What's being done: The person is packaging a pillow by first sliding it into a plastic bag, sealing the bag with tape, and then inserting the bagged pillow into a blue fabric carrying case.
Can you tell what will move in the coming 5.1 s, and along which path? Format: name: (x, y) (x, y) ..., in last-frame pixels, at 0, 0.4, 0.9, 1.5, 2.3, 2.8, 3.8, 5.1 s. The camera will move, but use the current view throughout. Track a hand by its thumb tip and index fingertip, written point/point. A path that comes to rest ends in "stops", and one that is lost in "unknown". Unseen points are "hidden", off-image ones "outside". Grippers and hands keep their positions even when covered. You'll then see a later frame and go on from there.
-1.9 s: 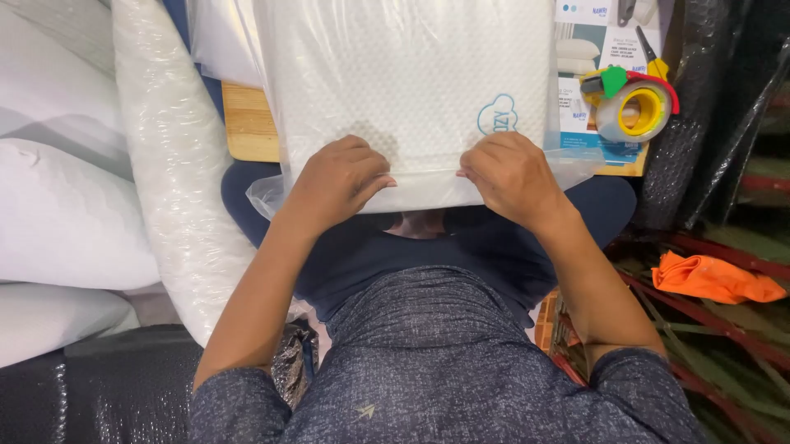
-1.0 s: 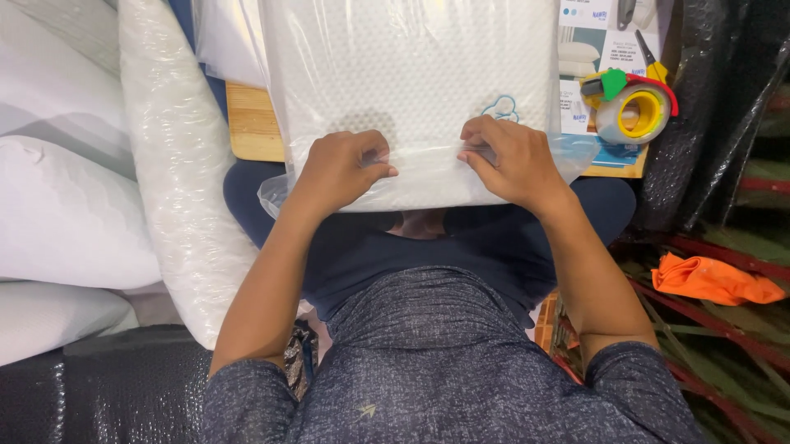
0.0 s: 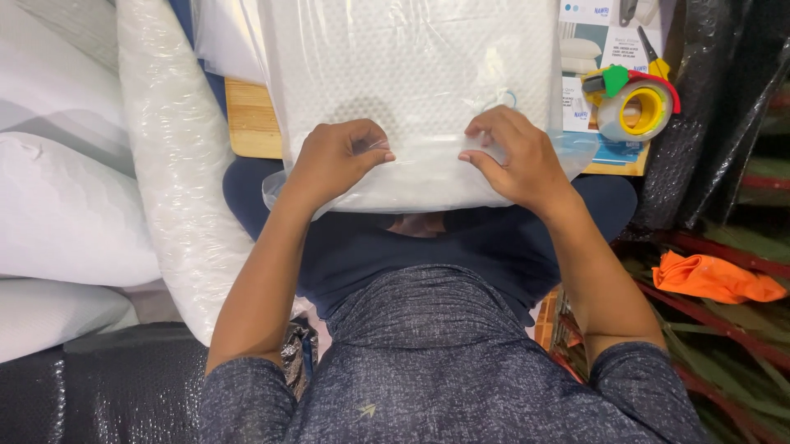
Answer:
clear plastic pillow bag: (416, 99) (412, 101) (413, 110) (417, 119) (419, 125) (417, 128) (417, 130) (411, 108)
left hand: (392, 156)/(387, 147) (392, 171)/(391, 152) (387, 244)/(404, 204) (447, 230)/(439, 214) (400, 277)/(415, 234) (387, 280)/(394, 246) (394, 257)/(400, 244) (387, 192)/(386, 185)
right hand: (464, 150)/(467, 136) (453, 181)/(465, 186) (456, 234)/(462, 231) (456, 243)/(461, 252) (454, 249)/(463, 252) (458, 242)/(467, 243) (442, 236)/(450, 235) (455, 175)/(456, 175)

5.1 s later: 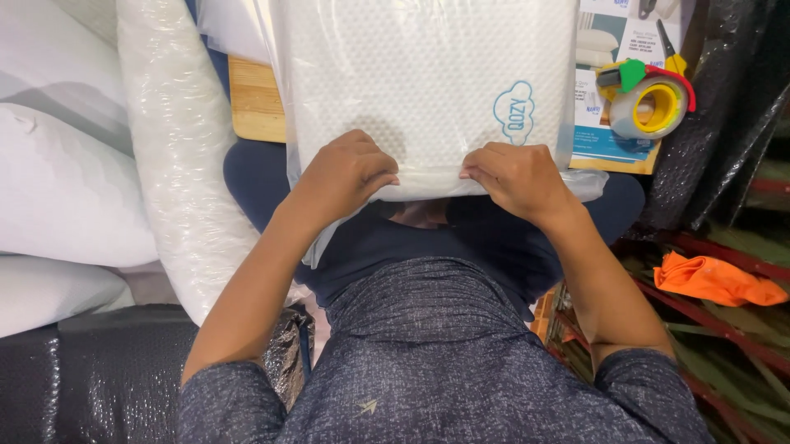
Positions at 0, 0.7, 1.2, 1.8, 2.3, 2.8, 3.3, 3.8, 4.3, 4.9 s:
clear plastic pillow bag: (423, 96) (424, 90) (423, 88) (425, 85) (425, 83) (422, 49) (436, 40) (426, 49) stops
red, yellow and green tape dispenser: (647, 101) (647, 101) (647, 101) (647, 101) (647, 101) (647, 101) (650, 102) (649, 93) (566, 119) (465, 99)
left hand: (395, 182)/(394, 175) (390, 166)/(390, 161) (386, 155)/(386, 152) (371, 161)/(373, 148) (433, 178)/(433, 144) (441, 184)/(439, 150) (439, 195)/(450, 172) (441, 194)/(453, 172) (537, 62)/(555, 73) (383, 87)/(464, 11)
right hand: (466, 167)/(467, 167) (468, 150)/(474, 157) (466, 143)/(471, 152) (470, 142)/(467, 143) (470, 143)/(469, 143) (549, 117)/(548, 112) (666, 92)/(682, 81) (674, 66)/(666, 73) (599, 125)/(564, 83) (538, 154)/(472, 167)

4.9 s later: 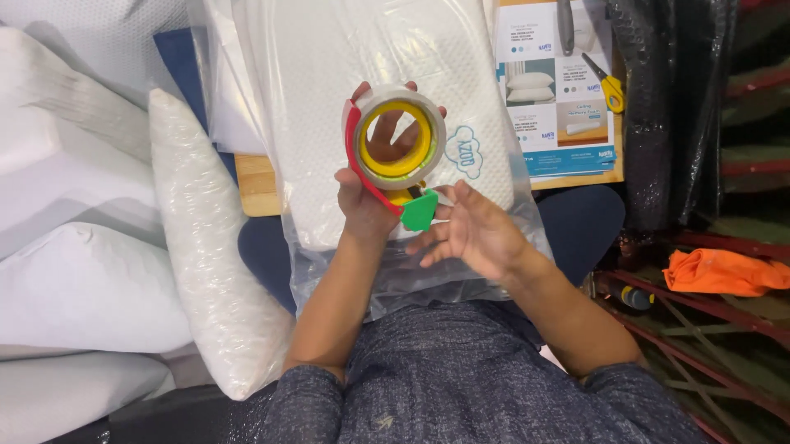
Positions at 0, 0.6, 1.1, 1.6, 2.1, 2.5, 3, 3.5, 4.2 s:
red, yellow and green tape dispenser: (394, 148) (380, 183) (383, 211) (400, 228) (408, 231) (405, 234) (410, 233) (403, 235) (398, 235)
left hand: (318, 152)/(371, 89) (337, 271)/(332, 117) (293, 200)/(382, 123) (427, 239)/(439, 178) (421, 229)/(439, 182) (417, 228)/(429, 183) (438, 204)/(431, 182) (428, 214)/(423, 192) (422, 198)/(426, 194)
right hand: (464, 179)/(419, 200) (439, 193)/(398, 213) (443, 186)/(452, 194) (449, 200)/(458, 201) (455, 204)/(461, 205) (449, 199)/(454, 199) (447, 200)/(450, 201) (446, 205)/(442, 196) (432, 198)/(443, 205)

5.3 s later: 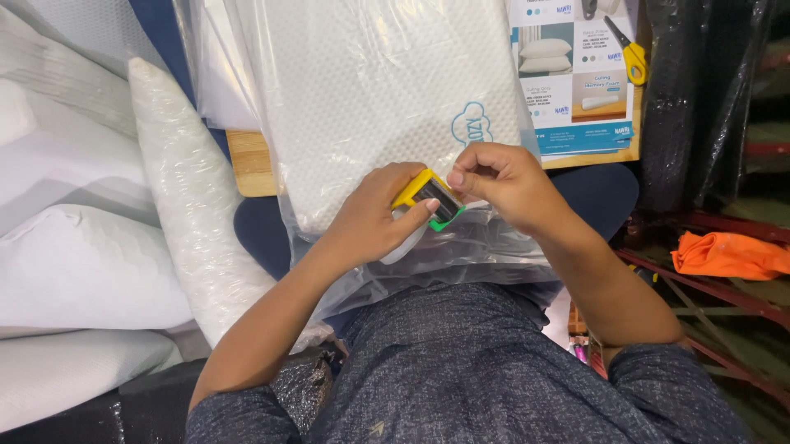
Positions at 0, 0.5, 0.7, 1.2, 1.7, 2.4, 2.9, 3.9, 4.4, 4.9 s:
red, yellow and green tape dispenser: (405, 216) (415, 213) (411, 211) (426, 191) (544, 138) (614, 90) (605, 96) (598, 102) stops
small strip of clear tape: (452, 185) (449, 192) (448, 197) (476, 152) (566, 153) (627, 103) (616, 100) (432, 222) (397, 240) (420, 224)
left hand: (440, 201)/(431, 175) (443, 217)/(437, 180) (436, 223)/(431, 183) (430, 197)/(439, 146) (531, 95)/(550, 68) (429, 125)/(432, 90) (323, 219)/(315, 194) (426, 206)/(429, 206) (388, 230)/(385, 170) (361, 209)/(381, 185)
right hand: (444, 176)/(447, 182) (443, 188)/(446, 187) (438, 194)/(444, 195) (489, 129)/(485, 134) (563, 145)/(562, 151) (628, 98)/(632, 99) (617, 100)/(624, 105) (420, 247)/(436, 176) (447, 202)/(410, 220) (417, 219)/(418, 217)

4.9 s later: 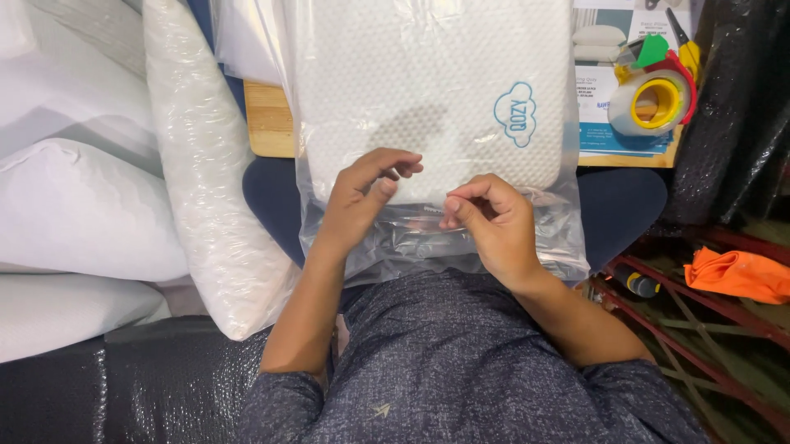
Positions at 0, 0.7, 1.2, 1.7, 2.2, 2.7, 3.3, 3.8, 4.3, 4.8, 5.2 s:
clear plastic pillow bag: (430, 94) (430, 94) (430, 94) (430, 94) (434, 144) (433, 145) (428, 132) (424, 123) (418, 117) stops
small strip of clear tape: (451, 206) (433, 187) (441, 189) (479, 202) (501, 257) (491, 265) (469, 238) (465, 227) (464, 209) (460, 201) (466, 198)
left hand: (398, 182)/(417, 159) (431, 176)/(429, 168) (446, 184)/(438, 176) (426, 202)/(401, 157) (371, 277)/(382, 263) (370, 259)/(370, 256) (384, 254)/(377, 224) (396, 237)/(409, 228) (389, 210)/(401, 207) (389, 206)/(398, 204) (390, 206)/(394, 206)
right hand: (448, 201)/(449, 198) (438, 181)/(441, 176) (438, 193)/(446, 183) (476, 192)/(478, 192) (503, 272)/(504, 256) (490, 274)/(493, 263) (469, 239)/(477, 237) (475, 229)/(477, 226) (465, 201)/(470, 202) (468, 189)/(472, 196) (468, 192)/(474, 198)

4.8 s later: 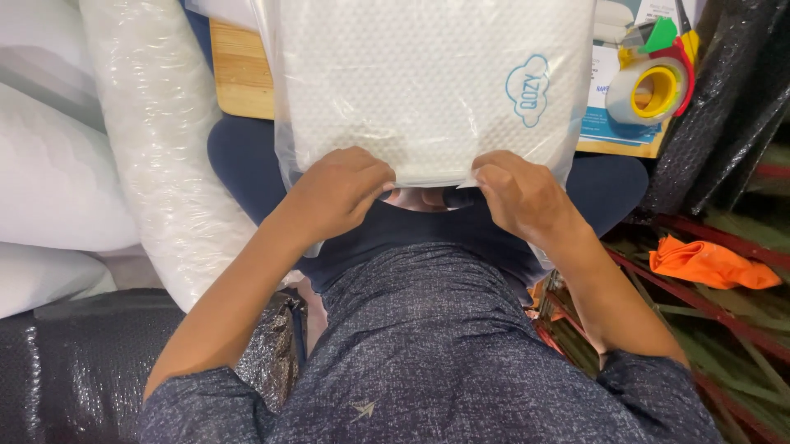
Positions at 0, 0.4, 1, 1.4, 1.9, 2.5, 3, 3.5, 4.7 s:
small strip of clear tape: (468, 184) (474, 181) (478, 147) (476, 138) (473, 126) (484, 115) (484, 109) (484, 104) (457, 90)
left hand: (388, 185)/(396, 182) (389, 185)/(392, 184) (374, 153)/(386, 147) (375, 147)/(386, 139) (386, 147)/(385, 143) (388, 136)/(380, 139) (359, 127)/(377, 141) (435, 197)/(435, 177) (457, 179)/(450, 136)
right hand: (478, 172)/(482, 180) (476, 175)/(482, 182) (471, 151)/(487, 135) (469, 144)/(485, 131) (469, 135)/(484, 121) (461, 136)/(492, 103) (460, 135)/(493, 91) (462, 133)/(492, 91) (462, 112)/(462, 87)

